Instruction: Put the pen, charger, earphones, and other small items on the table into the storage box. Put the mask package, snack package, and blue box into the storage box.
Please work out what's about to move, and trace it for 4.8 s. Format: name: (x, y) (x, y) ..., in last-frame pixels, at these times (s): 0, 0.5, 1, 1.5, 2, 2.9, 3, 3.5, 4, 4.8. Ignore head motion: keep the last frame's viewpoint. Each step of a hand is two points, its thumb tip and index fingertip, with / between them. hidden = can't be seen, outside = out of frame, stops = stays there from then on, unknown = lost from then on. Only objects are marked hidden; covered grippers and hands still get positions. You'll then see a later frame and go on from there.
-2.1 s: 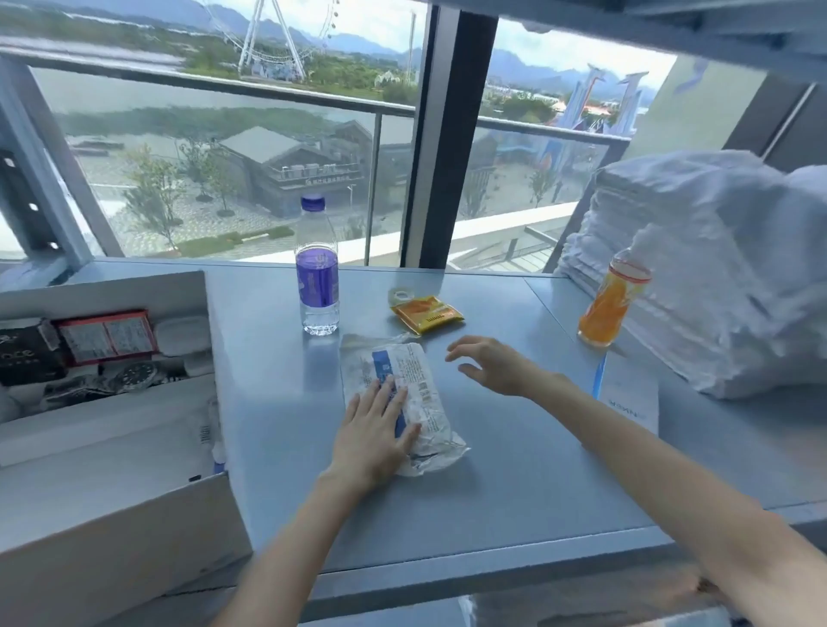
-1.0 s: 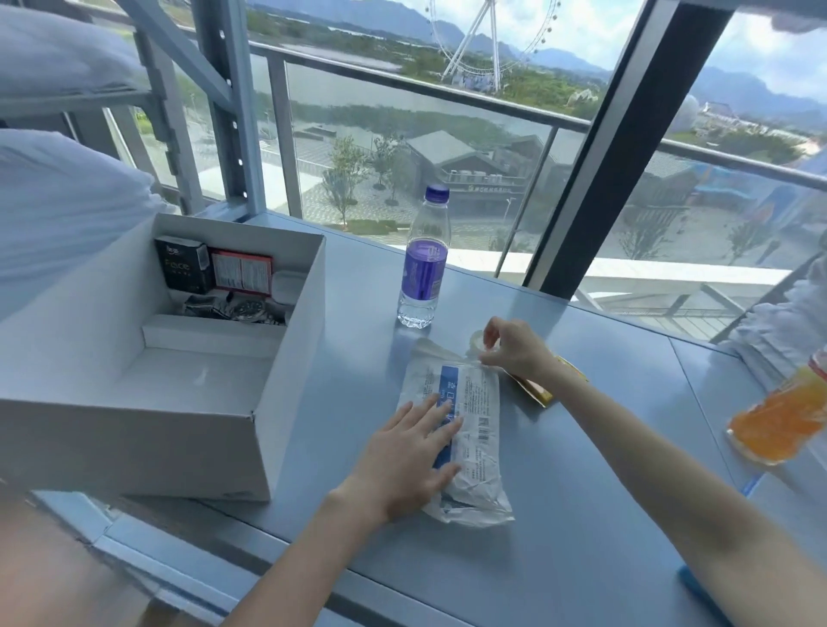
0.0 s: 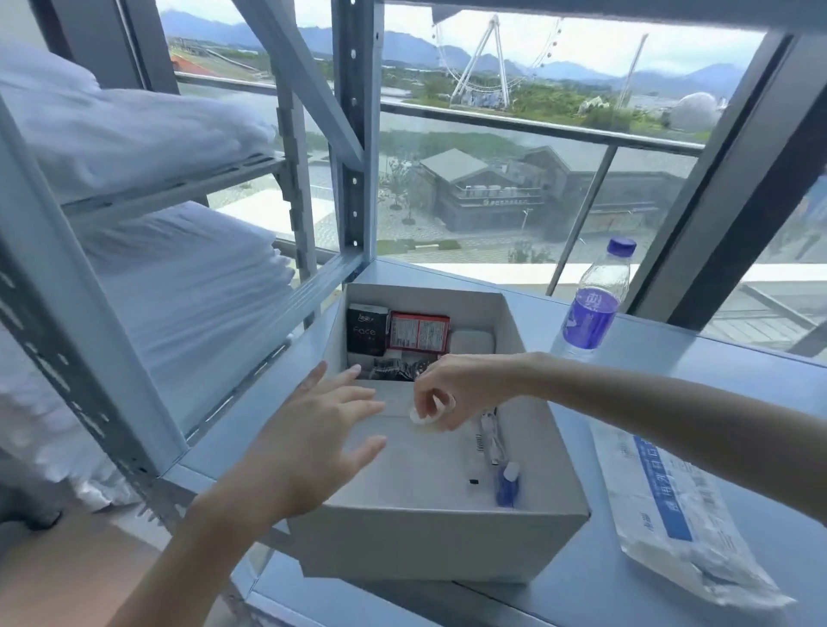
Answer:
roll of clear tape: (430, 411) (436, 439) (443, 437) stops
yellow snack packet: (718, 422) (718, 422) (718, 422) (718, 422) (718, 422) (718, 422) (718, 422) (716, 412) (666, 420) (414, 326)
white and blue mask package: (678, 507) (678, 507) (678, 507) (678, 507) (702, 525) (667, 543) (682, 546) (688, 542) stops
left hand: (394, 430)/(398, 380) (382, 436)/(401, 387) (449, 451)/(426, 429) (745, 576)/(717, 499) (722, 626)/(758, 566) (660, 567)/(656, 479) (659, 565)/(673, 500) (684, 518)/(687, 467) (720, 401)/(628, 332) (384, 379)/(361, 328)
right hand: (434, 424)/(426, 412) (442, 425)/(427, 423) (540, 410)/(520, 396) (779, 581)/(752, 551) (812, 523)/(781, 504) (776, 549)/(754, 500) (782, 515)/(773, 494) (771, 434)/(772, 429) outside/(801, 408) (446, 307)/(438, 298)

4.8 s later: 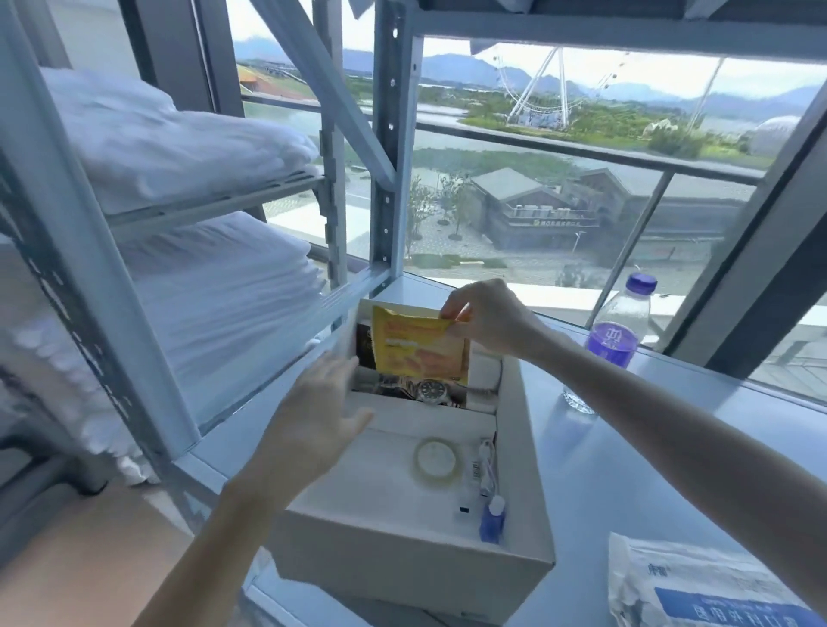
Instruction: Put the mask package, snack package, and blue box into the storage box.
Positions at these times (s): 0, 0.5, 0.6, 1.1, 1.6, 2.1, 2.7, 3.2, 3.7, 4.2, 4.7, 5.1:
yellow snack packet: (419, 345) (395, 364) (394, 375) (397, 388) (395, 388) (396, 357) (391, 355) (403, 361) stops
white and blue mask package: (717, 592) (717, 592) (717, 592) (717, 592) (717, 592) (717, 592) (717, 592) (717, 592) outside (719, 618) (562, 360) (425, 355)
left hand: (373, 395)/(359, 344) (381, 387)/(381, 346) (382, 387)/(380, 349) (383, 393)/(383, 357) (385, 396)/(388, 364) (387, 400)/(390, 370) (388, 406)/(391, 380) (451, 428)/(462, 387) (724, 621)/(703, 539) (693, 594)/(668, 539) (510, 332)/(510, 288) (368, 336)/(370, 306)
right hand: (447, 330)/(440, 321) (412, 343)/(411, 339) (411, 357)/(412, 350) (416, 364)/(415, 349) (420, 370)/(415, 356) (419, 342)/(418, 335) (410, 337)/(415, 334) (503, 369)/(499, 355) (779, 620)/(755, 549) outside/(789, 587) (695, 388)/(688, 322) (490, 366)/(493, 324)

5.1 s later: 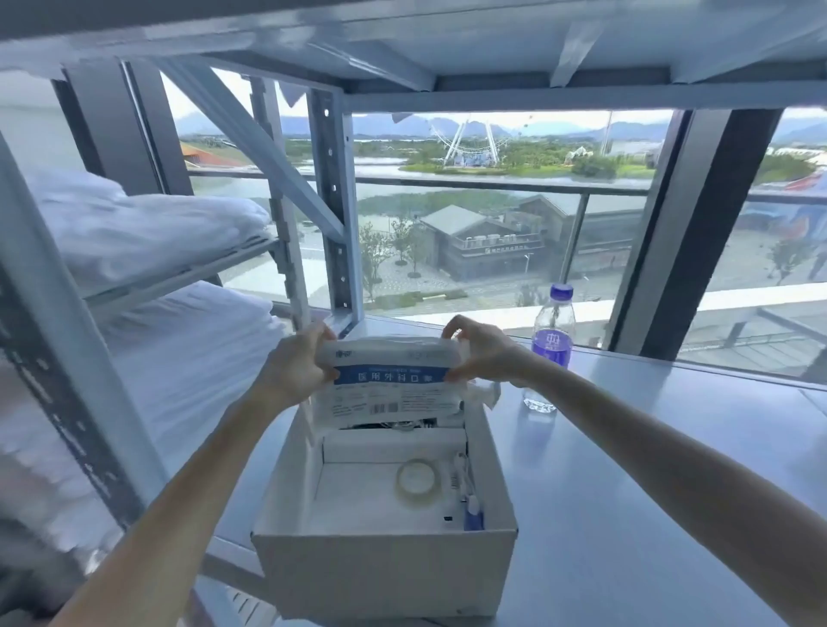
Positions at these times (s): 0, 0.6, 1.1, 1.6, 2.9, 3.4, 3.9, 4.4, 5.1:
white and blue mask package: (392, 383) (392, 417) (394, 388) (393, 389) (383, 364) stops
blue and white Anker box: outside outside outside outside outside outside outside outside (762, 584)
left hand: (337, 373)/(335, 346) (347, 383)/(352, 371) (356, 366)/(349, 353) (367, 380)/(362, 335) (441, 415)/(446, 363) outside/(766, 563) outside/(803, 578) outside outside
right hand: (448, 381)/(444, 344) (436, 392)/(428, 363) (443, 382)/(440, 351) (438, 386)/(433, 339) (517, 432)/(522, 386) outside outside outside outside

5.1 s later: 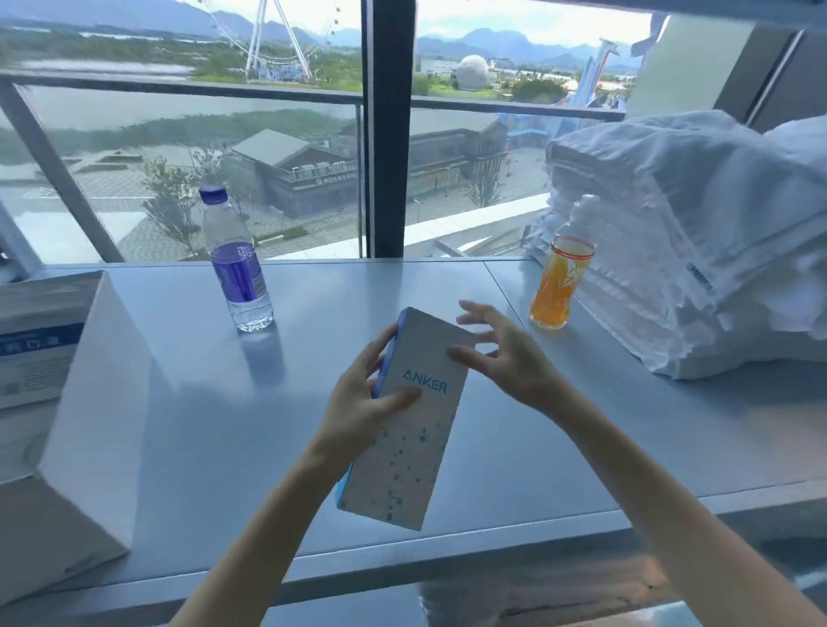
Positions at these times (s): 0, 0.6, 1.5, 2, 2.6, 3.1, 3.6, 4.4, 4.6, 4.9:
blue and white Anker box: (410, 419) (132, 347) (26, 386) (37, 390) (36, 390) (39, 389) (35, 392) (51, 411) (46, 429) (40, 431)
left hand: (424, 391)/(405, 321) outside/(18, 283) outside outside outside outside outside outside outside outside
right hand: (447, 347)/(457, 300) (166, 229)/(148, 200) (36, 360)/(54, 319) (52, 372)/(71, 329) (68, 345)/(57, 317) (52, 359)/(42, 315) (27, 370)/(34, 328) (63, 356)/(52, 345) (63, 370)/(53, 351) (55, 392)/(45, 358)

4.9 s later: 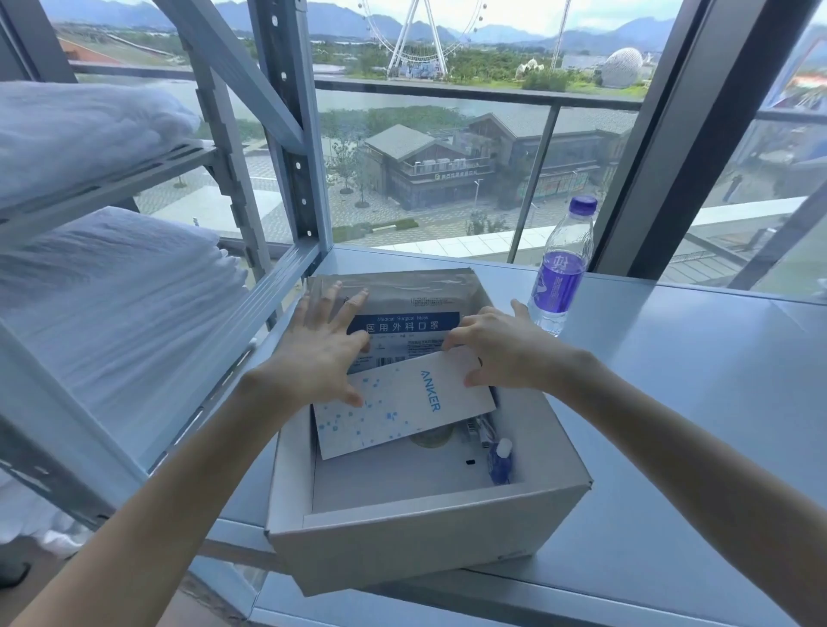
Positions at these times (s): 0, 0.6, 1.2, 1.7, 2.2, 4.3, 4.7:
blue and white Anker box: (403, 403) (398, 390) (417, 468) (440, 485) (439, 486) (689, 445) (689, 445)
white cardboard storage box: (420, 437) (420, 437) (420, 437) (420, 437) (415, 433) (491, 432) (526, 450)
left hand: (370, 399)/(369, 347) (376, 433)/(383, 342) (392, 488)/(402, 421) (407, 598)/(413, 470) (413, 548)/(401, 490) (498, 457)/(424, 454) (613, 515)/(533, 505)
right hand: (461, 380)/(441, 345) (452, 408)/(409, 332) (476, 454)/(431, 410) (493, 552)/(453, 460) (470, 539)/(430, 441) (602, 457)/(542, 392) (612, 555)/(595, 499)

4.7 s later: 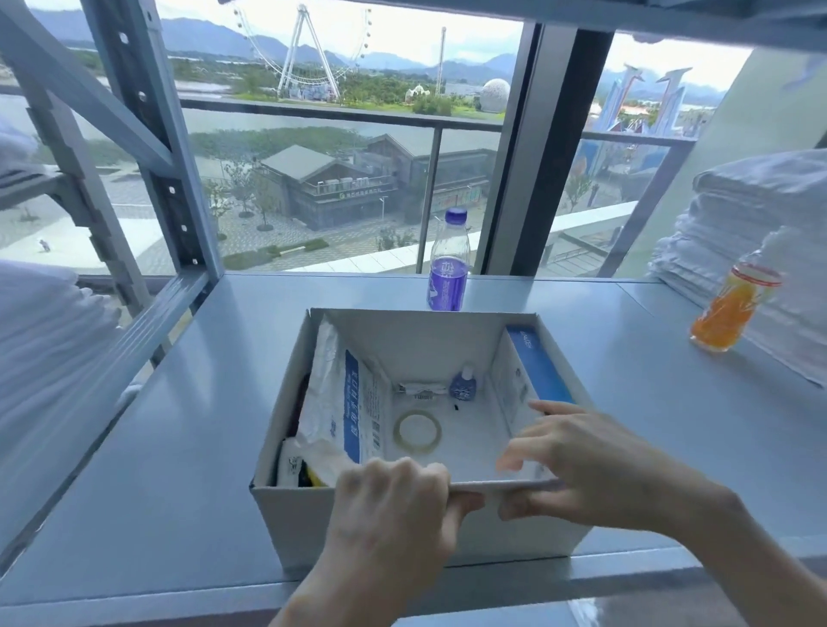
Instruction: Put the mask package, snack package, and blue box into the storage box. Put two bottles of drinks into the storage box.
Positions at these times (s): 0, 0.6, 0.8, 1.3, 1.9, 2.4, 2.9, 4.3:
white and blue mask package: (342, 403) (342, 403) (342, 403) (386, 437) (392, 437) (392, 439) (398, 436) (358, 423)
white cardboard storage box: (424, 442) (452, 444) stops
water bottle with purple label: (448, 269) (448, 269) (448, 269) (454, 271) (463, 267) (470, 358) (491, 383) (493, 352)
left hand: (496, 482)/(430, 490) (434, 390)/(414, 383) (402, 371)/(396, 360) (378, 380)/(379, 374) (375, 383)/(386, 374) (346, 411)/(399, 418) (361, 410)/(369, 420) (340, 365)/(343, 368)
right hand: (493, 515)/(487, 472) (498, 402)/(480, 376) (473, 256)/(463, 229) (447, 230)/(456, 218) (510, 158)/(501, 154) (479, 270)/(466, 260) (492, 290)/(470, 282) (447, 418)/(409, 400)

